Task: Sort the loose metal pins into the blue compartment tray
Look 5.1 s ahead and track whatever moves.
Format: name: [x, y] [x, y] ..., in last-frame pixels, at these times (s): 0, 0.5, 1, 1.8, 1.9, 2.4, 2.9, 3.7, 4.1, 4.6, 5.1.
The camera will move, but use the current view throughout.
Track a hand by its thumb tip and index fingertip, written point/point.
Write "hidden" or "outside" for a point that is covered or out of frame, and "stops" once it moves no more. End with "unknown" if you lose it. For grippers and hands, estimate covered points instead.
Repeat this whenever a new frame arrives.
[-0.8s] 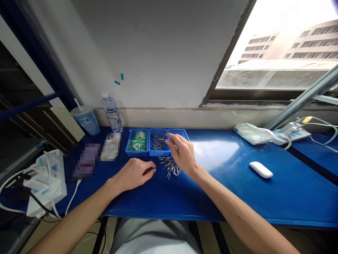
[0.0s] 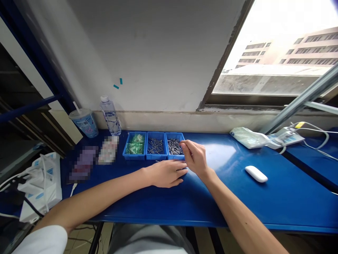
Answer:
pile of loose metal pins: [173, 168] [164, 170] [161, 171] [157, 172] stops
metal pin: hidden hidden [164, 168] [160, 158] [161, 159] [158, 157] [159, 158] [158, 155] [159, 156] [159, 159] [160, 159]
left hand: [184, 181]/[188, 174] [168, 181]/[174, 177] [164, 172]/[166, 175] [159, 160]/[161, 158] [160, 161]/[162, 160] [156, 160]/[158, 162] [157, 159]/[158, 160] [156, 156]/[156, 159] [155, 156]/[156, 159] [158, 159]/[159, 161] [158, 161]/[159, 162]
right hand: [183, 144]/[179, 149] [180, 146]/[177, 152] [176, 149]/[174, 155] [163, 160]/[165, 167] [162, 161]/[166, 169] [160, 161]/[158, 162] [161, 160]/[159, 162] [166, 156]/[161, 157] [167, 155]/[165, 161] [164, 158]/[162, 163] [163, 157]/[163, 164]

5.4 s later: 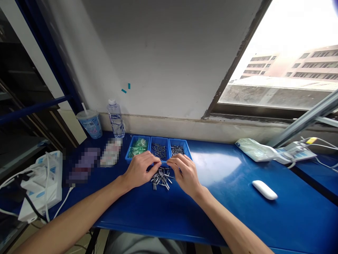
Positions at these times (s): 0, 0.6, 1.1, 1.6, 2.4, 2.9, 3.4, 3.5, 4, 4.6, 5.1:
metal pin: hidden hidden [165, 174] [164, 164] stops
left hand: [161, 163]/[160, 165] [164, 176]/[164, 172] [164, 176]/[164, 172] [162, 167]/[163, 167] [161, 165]/[160, 166] [161, 167]/[162, 168] [161, 166]/[162, 168] [161, 166]/[162, 168] [161, 166]/[161, 168] stops
right hand: [171, 161]/[167, 165] [174, 156]/[171, 157] [170, 159]/[167, 161] [166, 163]/[165, 167] [169, 164]/[165, 166] [166, 166]/[162, 166] [166, 165]/[162, 166] [166, 165]/[162, 167] [169, 163]/[164, 166] [169, 163]/[167, 166] [171, 163]/[168, 165]

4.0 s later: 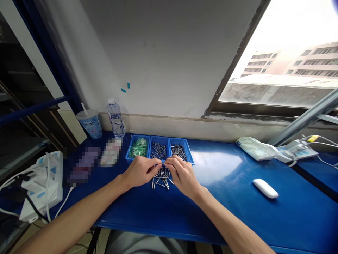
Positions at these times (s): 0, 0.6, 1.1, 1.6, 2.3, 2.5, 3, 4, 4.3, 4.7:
left hand: [161, 165]/[161, 167] [160, 164]/[159, 167] [158, 164]/[159, 167] [159, 164]/[158, 169] [161, 169]/[162, 173] [163, 170]/[163, 174] [161, 166]/[161, 169] [161, 177]/[162, 176] [161, 177]/[160, 178] [160, 175]/[159, 177]
right hand: [169, 163]/[164, 165] [170, 162]/[167, 166] [171, 162]/[168, 164] [170, 163]/[167, 166] [166, 166]/[166, 174] [165, 167]/[170, 177] [168, 162]/[166, 168] [170, 162]/[167, 164] [168, 164]/[165, 166] [167, 164]/[164, 167]

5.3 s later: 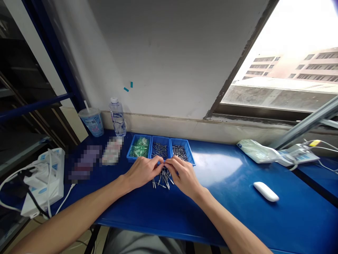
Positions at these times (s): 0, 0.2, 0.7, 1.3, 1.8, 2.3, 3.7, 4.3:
metal pin: [164, 163] [165, 164] [164, 163] [164, 163] [165, 161] [165, 162] [163, 165] [172, 160]
right hand: [167, 163]/[164, 165] [169, 163]/[165, 165] [168, 163]/[164, 164] [169, 162]/[165, 164] [172, 160]/[168, 163] [175, 160]/[171, 165] [168, 164]/[164, 167] [177, 157]/[172, 160]

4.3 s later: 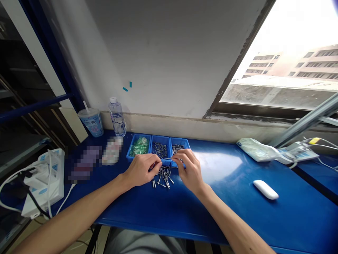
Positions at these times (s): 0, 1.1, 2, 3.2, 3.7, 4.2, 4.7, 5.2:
metal pin: hidden [165, 184] [163, 164] [164, 164] [165, 162] [165, 160] [164, 162] [164, 165]
left hand: [161, 163]/[159, 166] [162, 184]/[162, 184] [162, 163]/[159, 165] [162, 165]/[163, 166] [162, 163]/[161, 165] [161, 161]/[160, 163] [161, 162]/[160, 164] [162, 165]/[162, 167]
right hand: [176, 157]/[172, 159] [172, 159]/[168, 160] [166, 164]/[163, 168] [168, 163]/[165, 166] [170, 160]/[167, 163] [172, 160]/[168, 162] [171, 160]/[168, 163] [168, 163]/[164, 166]

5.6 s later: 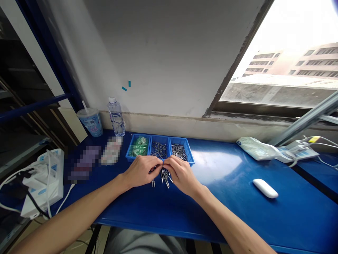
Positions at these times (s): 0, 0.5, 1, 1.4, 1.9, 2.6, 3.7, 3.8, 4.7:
metal pin: hidden hidden hidden hidden hidden [155, 183] [158, 181] [158, 181] [161, 168]
left hand: [161, 166]/[162, 168] [162, 166]/[163, 168] [161, 165]/[163, 166] [161, 164]/[162, 165] [160, 162]/[160, 165] [153, 180]/[156, 183] [154, 178]/[155, 181] [154, 179]/[155, 182] [157, 171]/[156, 173]
right hand: [166, 164]/[163, 168] [166, 164]/[167, 172] [167, 163]/[163, 167] [170, 161]/[165, 165] [173, 159]/[169, 162] [177, 153]/[175, 155] [169, 160]/[166, 162] [169, 160]/[166, 162] [163, 167]/[161, 170]

